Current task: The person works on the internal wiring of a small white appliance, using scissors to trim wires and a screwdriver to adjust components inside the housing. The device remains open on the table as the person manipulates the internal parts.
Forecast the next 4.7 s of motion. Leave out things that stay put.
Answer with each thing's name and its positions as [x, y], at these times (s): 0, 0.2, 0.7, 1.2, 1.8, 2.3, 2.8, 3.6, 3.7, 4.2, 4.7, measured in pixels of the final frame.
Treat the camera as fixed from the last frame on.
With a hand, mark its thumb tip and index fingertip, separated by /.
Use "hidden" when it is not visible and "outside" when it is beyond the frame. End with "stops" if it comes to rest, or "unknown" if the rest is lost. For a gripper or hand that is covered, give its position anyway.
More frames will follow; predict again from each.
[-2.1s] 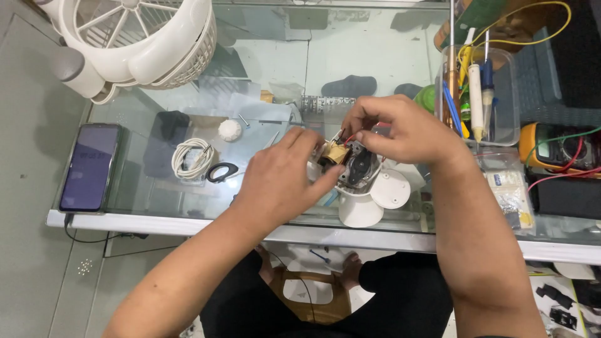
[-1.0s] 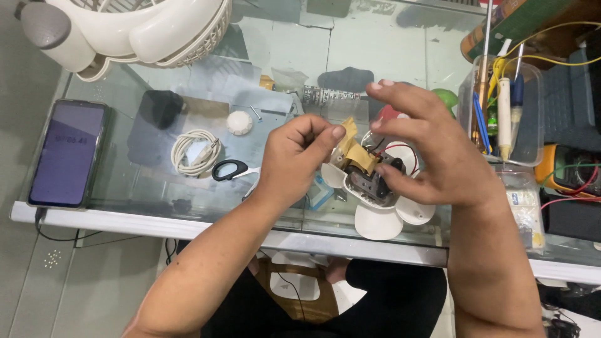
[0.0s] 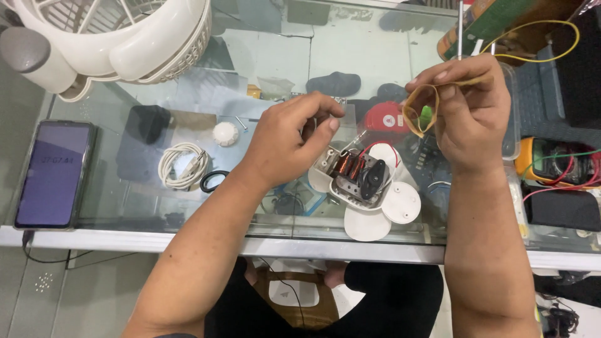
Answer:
strip of yellow tape: [422, 107] [420, 100] [398, 97] [382, 123] [367, 118] [373, 117] [398, 115] [346, 98] stops
left hand: [332, 123]/[337, 118] [336, 140]/[358, 131] [353, 142]/[347, 146] [347, 130]/[352, 108] [343, 129]/[356, 114] [345, 136]/[362, 87] [343, 144]/[367, 101] [316, 123]/[326, 114] [326, 145]/[335, 136] [340, 146]/[342, 145] [338, 134]/[344, 131]
right hand: [444, 79]/[446, 81] [438, 77]/[437, 71] [413, 84]/[415, 52] [397, 103]/[383, 93] [378, 118]/[368, 92] [389, 126]/[380, 89] [412, 97]/[402, 105] [374, 66]/[362, 52] [383, 84]/[366, 73] [346, 157]/[352, 156] [358, 145]/[352, 139]

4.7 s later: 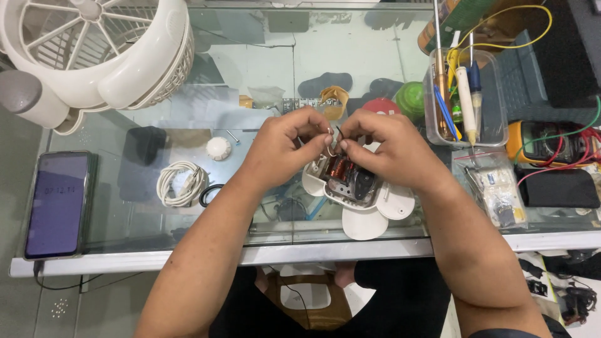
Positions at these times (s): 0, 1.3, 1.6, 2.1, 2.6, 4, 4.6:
red motor wire: hidden [365, 150] [372, 139] [370, 134] [369, 133] [365, 141] [358, 140]
left hand: [326, 138]/[331, 135] [329, 173]/[343, 151] [333, 163]/[344, 155] [337, 164]/[346, 150] [340, 174]/[345, 150] [353, 148]/[352, 111] [335, 122]/[337, 125]
right hand: [346, 147]/[339, 142] [371, 151]/[363, 148] [385, 136]/[378, 134] [384, 126]/[376, 125] [386, 124]/[380, 123] [369, 133]/[375, 139] [366, 132]/[374, 144]

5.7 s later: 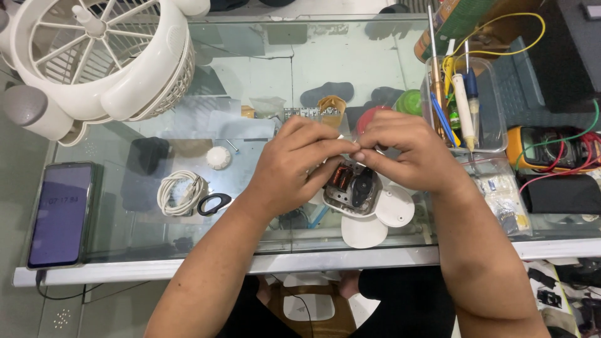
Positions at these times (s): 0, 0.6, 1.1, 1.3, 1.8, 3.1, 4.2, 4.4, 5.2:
red motor wire: [358, 146] [343, 149] [350, 145] [350, 144] [352, 145] [378, 121] [354, 118] [354, 119] [359, 130]
left hand: [339, 153]/[355, 147] [334, 144]/[333, 145] [281, 136]/[283, 129] [279, 127]/[279, 120] [287, 125]/[290, 114] [337, 167]/[341, 162] [328, 151]/[334, 144] [327, 148]/[335, 142] [261, 131]/[271, 130]
right hand: [351, 152]/[352, 158] [345, 148]/[346, 157] [357, 124]/[357, 129] [356, 125]/[356, 130] [359, 125]/[356, 127] [371, 128]/[357, 134] [341, 140]/[336, 138] [338, 138]/[332, 137] [336, 155]/[329, 146]

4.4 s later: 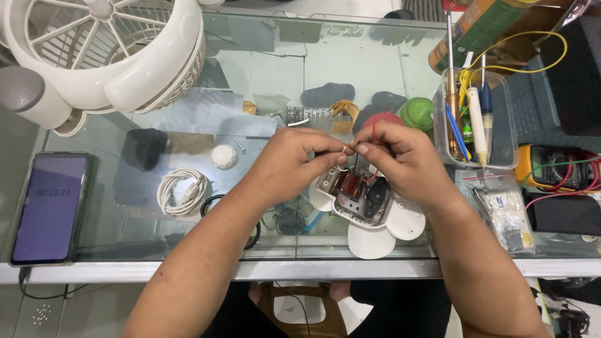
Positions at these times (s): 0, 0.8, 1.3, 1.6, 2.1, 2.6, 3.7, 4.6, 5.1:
black-handled scissors: [236, 211] [236, 211] [258, 205] [262, 201] [336, 137] [339, 166] [343, 170] stops
red motor wire: [375, 128] [380, 140] [391, 147] [384, 149] [373, 140] hidden hidden [360, 153] [356, 158]
left hand: [345, 155]/[353, 150] [286, 137]/[294, 135] [243, 235]/[227, 195] [254, 237]/[240, 205] [331, 164]/[314, 147] [312, 187]/[316, 151] [335, 193]/[330, 171] [322, 196]/[317, 165] [321, 198]/[321, 163]
right hand: [356, 146]/[350, 145] [353, 164]/[346, 153] [383, 158]/[368, 167] [387, 157]/[367, 154] [379, 145]/[362, 144] [361, 159]/[355, 160] [362, 158]/[394, 186] [366, 156]/[364, 178] [360, 166]/[374, 190]

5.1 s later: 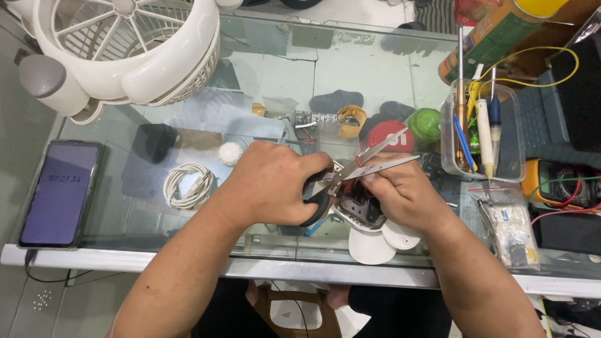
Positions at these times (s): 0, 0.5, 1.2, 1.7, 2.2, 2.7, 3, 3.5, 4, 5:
black-handled scissors: [343, 175] [343, 175] [347, 174] [354, 174] [355, 169] [294, 114] [308, 135] [329, 144] [335, 150] [322, 146]
red motor wire: [359, 161] [356, 162] [362, 164] [369, 185] [370, 181] [353, 158] [366, 149] [345, 164] stops
left hand: [323, 199]/[325, 165] [323, 201]/[324, 170] [328, 202]/[326, 163] [330, 200]/[335, 165] [354, 199]/[348, 169] [306, 158]/[307, 139] [330, 158]/[332, 142] [340, 167]/[342, 139] [338, 167]/[341, 143] [333, 157]/[330, 145]
right hand: [363, 169]/[376, 194] [359, 174]/[363, 194] [364, 180]/[361, 183] [370, 168]/[372, 180] [374, 164]/[385, 183] [353, 166]/[353, 178] [361, 159]/[349, 157] [348, 172]/[349, 182] [347, 170]/[344, 184] [350, 174]/[344, 174]

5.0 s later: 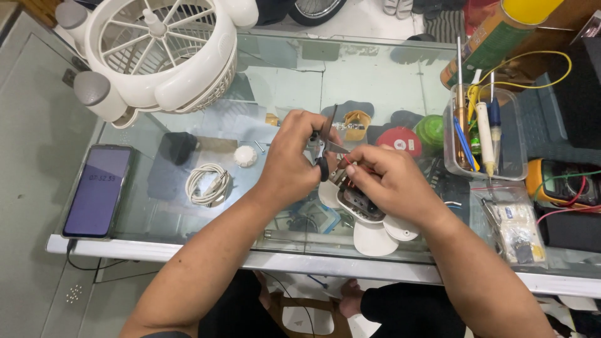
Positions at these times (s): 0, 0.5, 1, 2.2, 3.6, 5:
black-handled scissors: [325, 143] [319, 136] [307, 142] [337, 161] [343, 183] [277, 175]
red motor wire: [347, 161] [346, 158] [356, 146] [351, 158] hidden hidden
left hand: [335, 153]/[332, 142] [336, 160]/[329, 140] [331, 159]/[324, 129] [317, 182]/[329, 149] [347, 133]/[348, 155] [272, 210]/[253, 187]
right hand: [351, 169]/[346, 169] [355, 158]/[343, 162] [360, 150]/[355, 148] [354, 162]/[352, 158] [346, 192]/[348, 196] [348, 166]/[343, 167]

